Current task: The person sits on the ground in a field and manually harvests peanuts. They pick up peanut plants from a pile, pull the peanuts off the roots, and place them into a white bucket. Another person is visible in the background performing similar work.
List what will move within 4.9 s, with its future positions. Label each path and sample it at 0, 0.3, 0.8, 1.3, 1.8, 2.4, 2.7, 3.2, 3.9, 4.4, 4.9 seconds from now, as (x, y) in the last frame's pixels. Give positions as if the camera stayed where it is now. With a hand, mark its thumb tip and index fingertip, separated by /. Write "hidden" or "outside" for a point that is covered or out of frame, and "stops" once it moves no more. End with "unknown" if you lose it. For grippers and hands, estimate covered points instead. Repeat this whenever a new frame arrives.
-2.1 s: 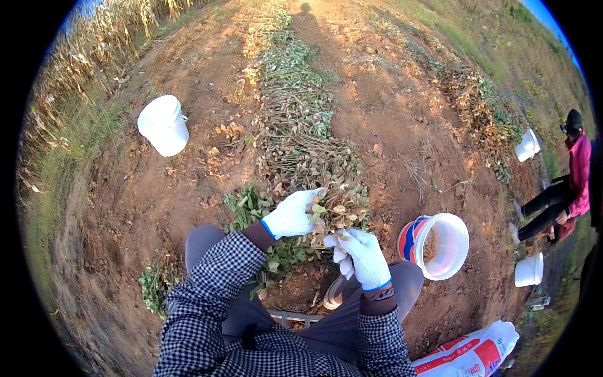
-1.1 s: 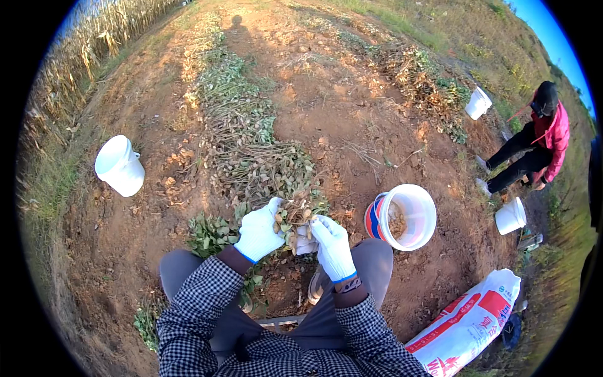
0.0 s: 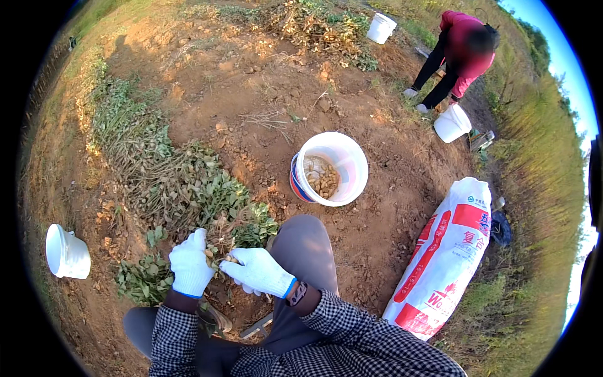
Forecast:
leafy peanut plant: (188, 264) (144, 267) (152, 269) (151, 273) (151, 266) (187, 274) (198, 277) (184, 283) (170, 276) (183, 270) (190, 264)
left hand: (209, 256)/(202, 235) (168, 244)/(154, 224) (181, 238)/(168, 223) (174, 238)/(162, 220) (174, 246)/(157, 221) (183, 250)/(188, 229) (188, 248)/(191, 230) (170, 250)/(178, 237) (143, 238)/(148, 237) (183, 241)/(176, 223) (197, 243)/(185, 217)
right hand: (222, 265)/(232, 272) (267, 251)/(264, 246) (224, 225)/(222, 212) (188, 241)/(200, 244) (258, 250)/(253, 260) (201, 227)/(187, 206) (208, 233)/(197, 221) (199, 250)/(192, 235) (319, 178)/(322, 168) (195, 251)/(195, 225) (211, 241)/(206, 235)

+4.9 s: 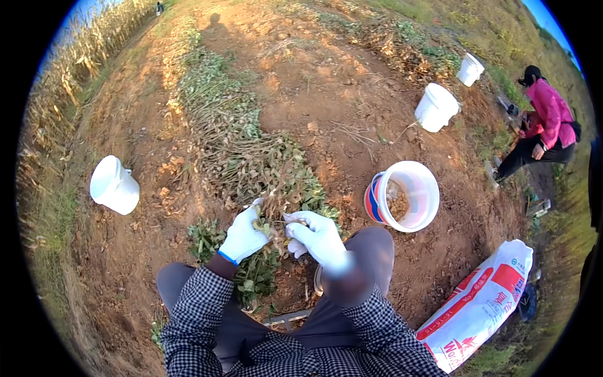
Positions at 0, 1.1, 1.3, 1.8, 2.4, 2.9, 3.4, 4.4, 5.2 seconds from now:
leafy peanut plant: (261, 240) (128, 217) (90, 306) (161, 327) stops
leafy peanut plant: (300, 233) (300, 233) (300, 233) (300, 233) (300, 233) (300, 233) (300, 233) (300, 245) (261, 212)
left hand: (270, 223)/(266, 197) (125, 226)/(115, 214) (88, 282)/(65, 280) (110, 221)/(103, 207) (170, 277)/(179, 270) (175, 247)/(176, 239) (217, 338)/(256, 333) (162, 233)/(162, 214) (229, 196)/(224, 181)
right hand: (291, 225)/(286, 218) (322, 234)/(319, 222) (336, 225)/(334, 214) (278, 231)/(278, 215) (295, 237)/(288, 220) (291, 267)/(295, 262) (356, 179)/(357, 177) (289, 252)/(284, 232) (245, 209)/(257, 199)

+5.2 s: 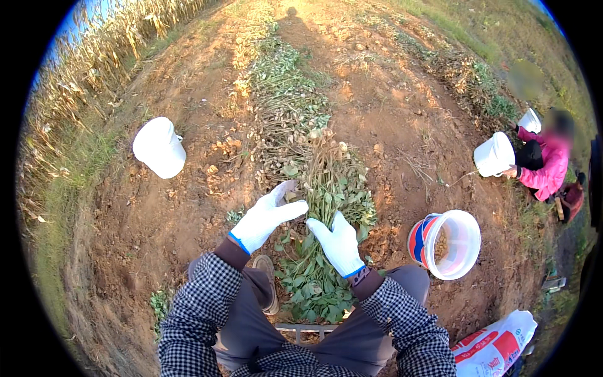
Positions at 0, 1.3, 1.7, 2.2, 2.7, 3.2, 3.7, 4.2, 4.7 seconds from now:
leafy peanut plant: (322, 226) (323, 237) (320, 240) (321, 251) (294, 248) (339, 253) (324, 264) (317, 271) (310, 259)
left hand: (304, 205)/(295, 185) (332, 220)/(331, 219) (328, 219)/(314, 212) (335, 241)/(324, 234) (306, 222)/(292, 209) (337, 238)/(337, 220) (326, 251)/(334, 239) (358, 249)/(350, 247) (341, 232)/(333, 225)
right hand: (311, 221)/(322, 212) (351, 181)/(339, 176) (335, 178)/(331, 175) (341, 202)/(344, 205) (441, 217)/(439, 213) (362, 188)/(328, 184) (323, 192)/(312, 196) (400, 184)/(399, 193) (412, 222)/(411, 206)

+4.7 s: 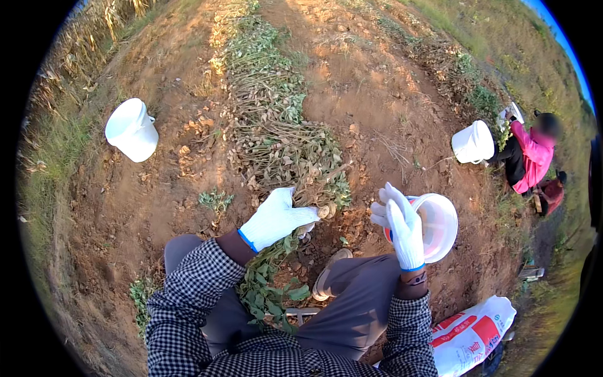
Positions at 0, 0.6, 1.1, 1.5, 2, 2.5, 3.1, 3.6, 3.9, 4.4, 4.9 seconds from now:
leafy peanut plant: (285, 240) (271, 238) (239, 195) (242, 186) (243, 193) (251, 203) (253, 238) (149, 190) (148, 300) stops
left hand: (316, 212)/(308, 204) (317, 257)/(322, 230) (285, 211)/(301, 191) (293, 215)/(307, 201) (287, 220)/(305, 206) (296, 238)/(312, 228) (303, 272)/(313, 248) (185, 174)/(175, 154) (146, 248)/(125, 225) (234, 160)/(231, 151) (230, 155)/(228, 148)
right hand: (391, 204)/(389, 188) (339, 267)/(347, 259) (423, 221)/(425, 209) (318, 243)/(330, 222) (358, 228)/(357, 215) (330, 245)/(324, 247) (313, 241)/(303, 239) (457, 229)/(451, 228) (430, 219)/(429, 212) (293, 198)/(286, 180) (297, 186)/(297, 176)

